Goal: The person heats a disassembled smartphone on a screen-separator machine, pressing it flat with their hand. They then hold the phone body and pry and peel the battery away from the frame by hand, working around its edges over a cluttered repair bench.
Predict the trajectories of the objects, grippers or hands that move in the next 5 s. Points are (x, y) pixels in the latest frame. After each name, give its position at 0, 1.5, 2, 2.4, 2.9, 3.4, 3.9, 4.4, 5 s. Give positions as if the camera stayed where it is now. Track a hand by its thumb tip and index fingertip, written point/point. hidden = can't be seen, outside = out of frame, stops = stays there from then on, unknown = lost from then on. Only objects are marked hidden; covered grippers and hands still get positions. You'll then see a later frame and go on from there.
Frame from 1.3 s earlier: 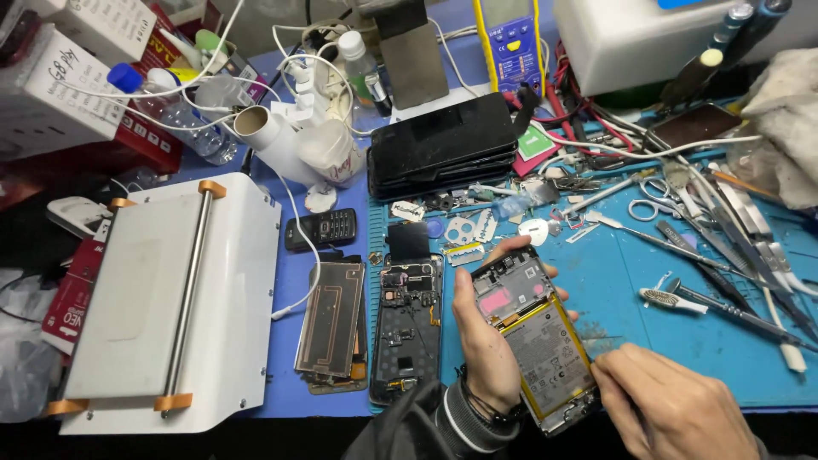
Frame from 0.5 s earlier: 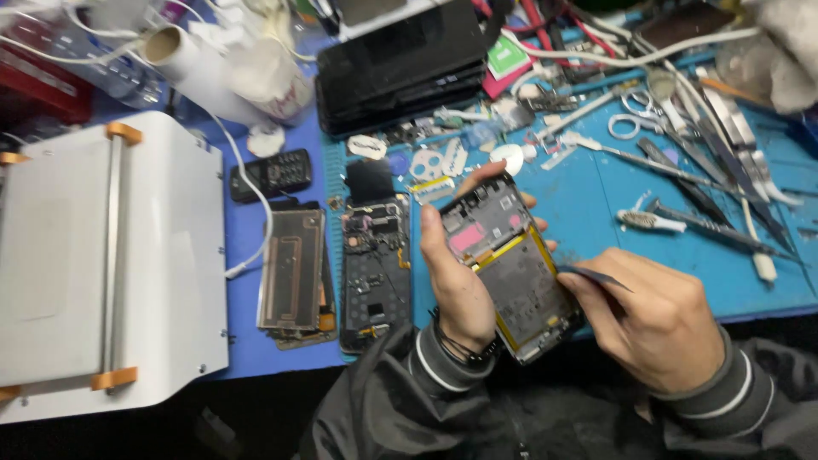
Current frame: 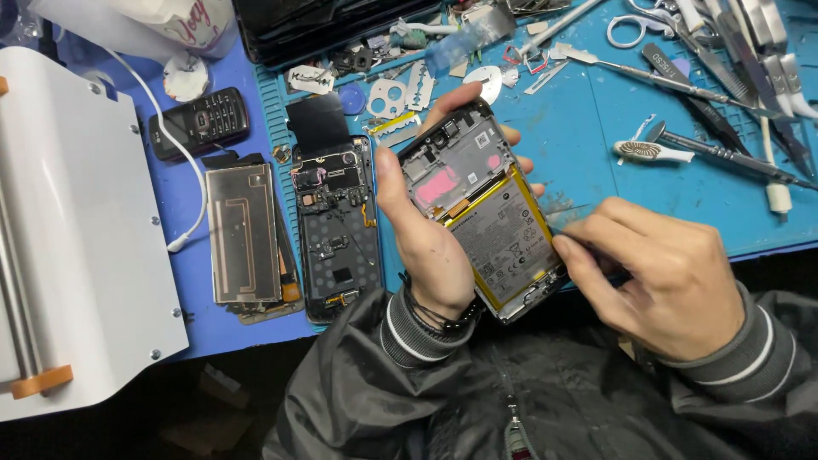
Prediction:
thin dark pry tool: (601, 259) (594, 258) (605, 259) (605, 275) (599, 264) (603, 253) (608, 241) (591, 235) (597, 232)
right hand: (569, 248)/(568, 243) (573, 243)/(577, 242) (576, 243)/(584, 235) (578, 251)/(584, 246) (561, 231)/(558, 224) (564, 226)/(563, 223) (570, 226)/(565, 216) (559, 221)/(554, 211) (559, 221)/(562, 210)

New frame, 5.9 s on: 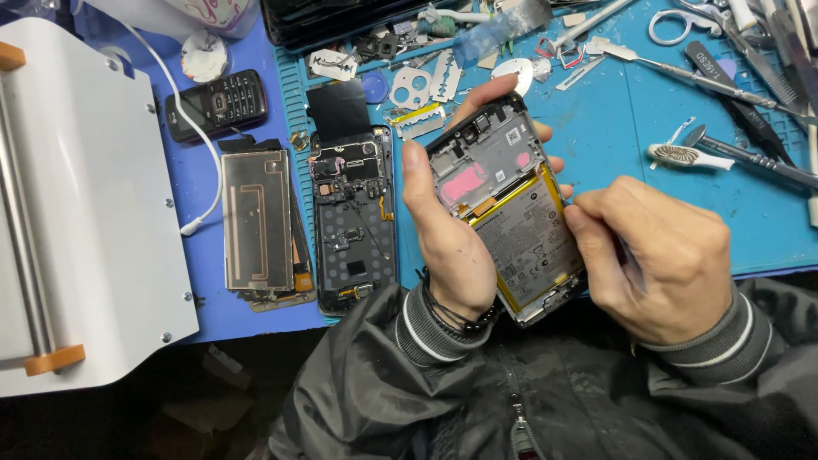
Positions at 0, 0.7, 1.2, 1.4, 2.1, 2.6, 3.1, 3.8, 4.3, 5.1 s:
thin dark pry tool: (620, 249) (615, 254) (618, 247) (615, 248) (622, 249) (620, 247) (597, 231) (589, 183) (627, 202) (613, 204)
left hand: (405, 146)/(507, 80) (405, 148)/(504, 80) (411, 147)/(511, 82) (411, 147)/(511, 80) (409, 148)/(517, 81) (412, 152)/(522, 85) (407, 155)/(513, 85) (404, 152)/(506, 85) (407, 151)/(509, 86) (410, 148)/(513, 84)
right hand: (578, 216)/(579, 220) (576, 223)/(578, 229) (584, 215)/(583, 221) (582, 215)/(581, 222) (585, 210)/(581, 216) (581, 206)/(577, 213) (566, 188)/(565, 191) (568, 186)/(578, 173) (582, 187)/(585, 184) (570, 180)/(571, 179)

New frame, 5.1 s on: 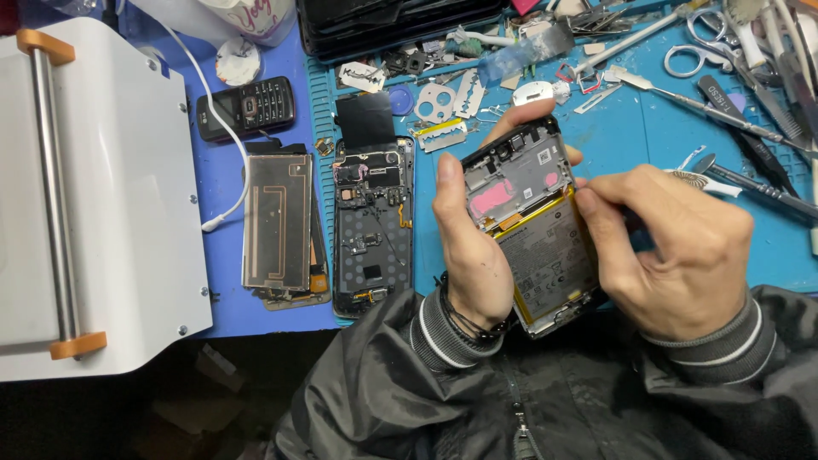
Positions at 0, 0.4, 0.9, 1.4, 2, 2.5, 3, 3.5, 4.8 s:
thin dark pry tool: (630, 221) (637, 218) (648, 243) (650, 267) (635, 244) (654, 251) (645, 264) (644, 272) (621, 284)
right hand: (589, 197)/(591, 196) (592, 198)/(591, 198) (602, 228)/(600, 223) (612, 259)/(610, 257) (609, 227)/(611, 216) (610, 242)/(612, 243) (605, 235)/(603, 231) (603, 234)/(603, 232) (595, 239)/(593, 240)

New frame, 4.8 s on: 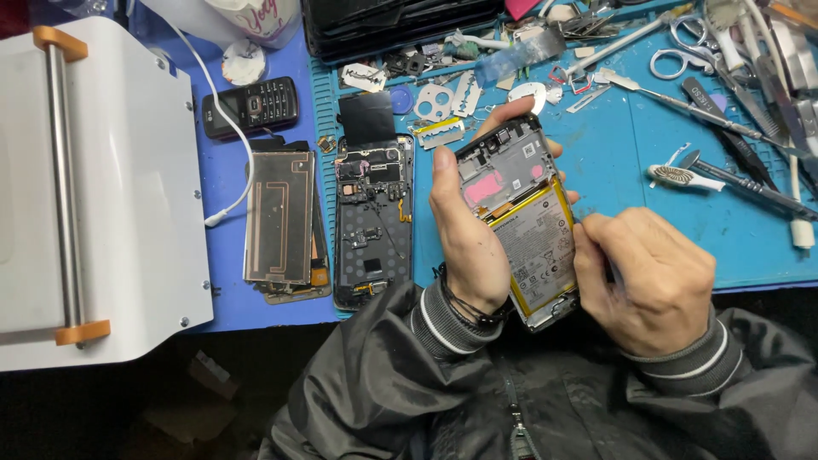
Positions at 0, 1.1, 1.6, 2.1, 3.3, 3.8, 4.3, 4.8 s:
thin dark pry tool: (611, 270) (612, 272) (601, 256) (614, 267) hidden (597, 248) stops
left hand: (439, 149)/(524, 96) (437, 148)/(519, 97) (438, 147)/(523, 94) (435, 143)/(518, 93) (435, 140)/(521, 89) (433, 145)/(522, 93) (420, 138)/(519, 80) (424, 144)/(522, 84)
right hand: (587, 228)/(585, 228) (584, 233)/(585, 241) (579, 207)/(573, 206) (584, 227)/(583, 232) (593, 221)/(586, 216) (581, 204)/(574, 200) (589, 224)/(582, 225) (577, 211)/(572, 197)

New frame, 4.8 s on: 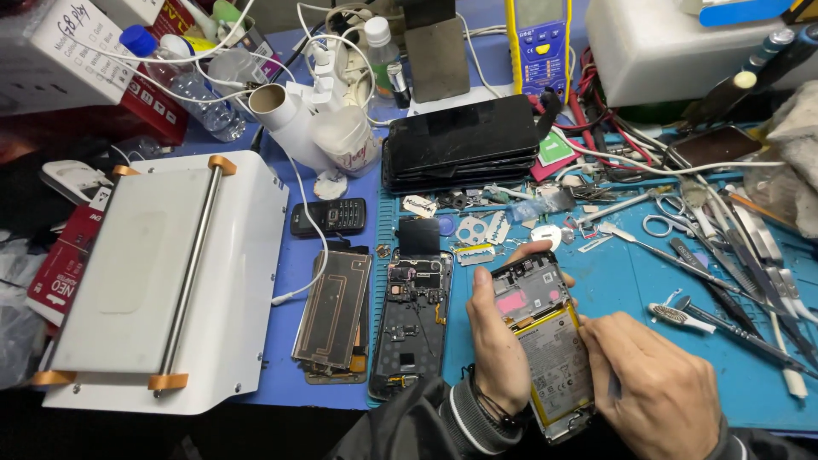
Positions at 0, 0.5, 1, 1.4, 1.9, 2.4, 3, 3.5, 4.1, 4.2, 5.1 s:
thin dark pry tool: (613, 379) (613, 400) (613, 397) (607, 390) (609, 393) (617, 403) (612, 378) (616, 398) (644, 401) (644, 398) (636, 380)
right hand: (593, 343)/(588, 330) (600, 356)/(597, 353) (600, 356)/(594, 352) (593, 347)/(585, 342) (594, 346)/(591, 345) (599, 359)/(595, 358) (591, 336)/(583, 325) (601, 358)/(599, 357) (611, 371)/(611, 360) (611, 368)/(610, 360) (609, 349)/(611, 349)

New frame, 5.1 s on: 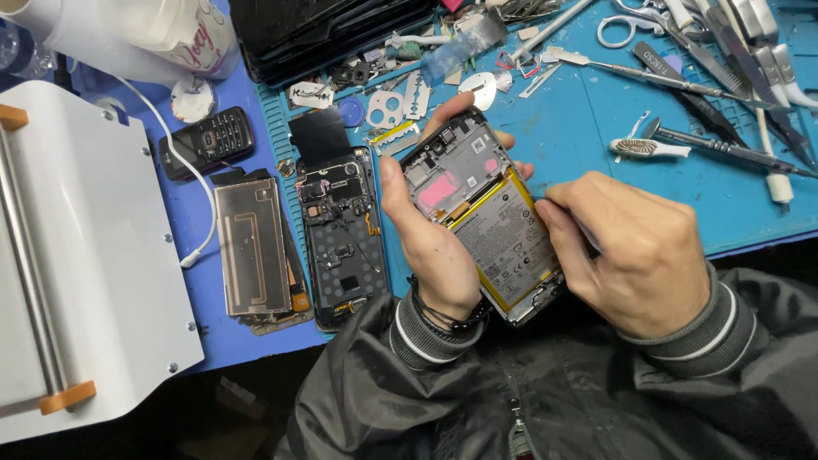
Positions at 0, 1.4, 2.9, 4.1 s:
thin dark pry tool: (585, 238) (583, 262) (573, 255) (572, 253)
right hand: (553, 209)/(553, 209) (551, 221)/(543, 223) (543, 209)/(542, 222) (543, 211)/(538, 212)

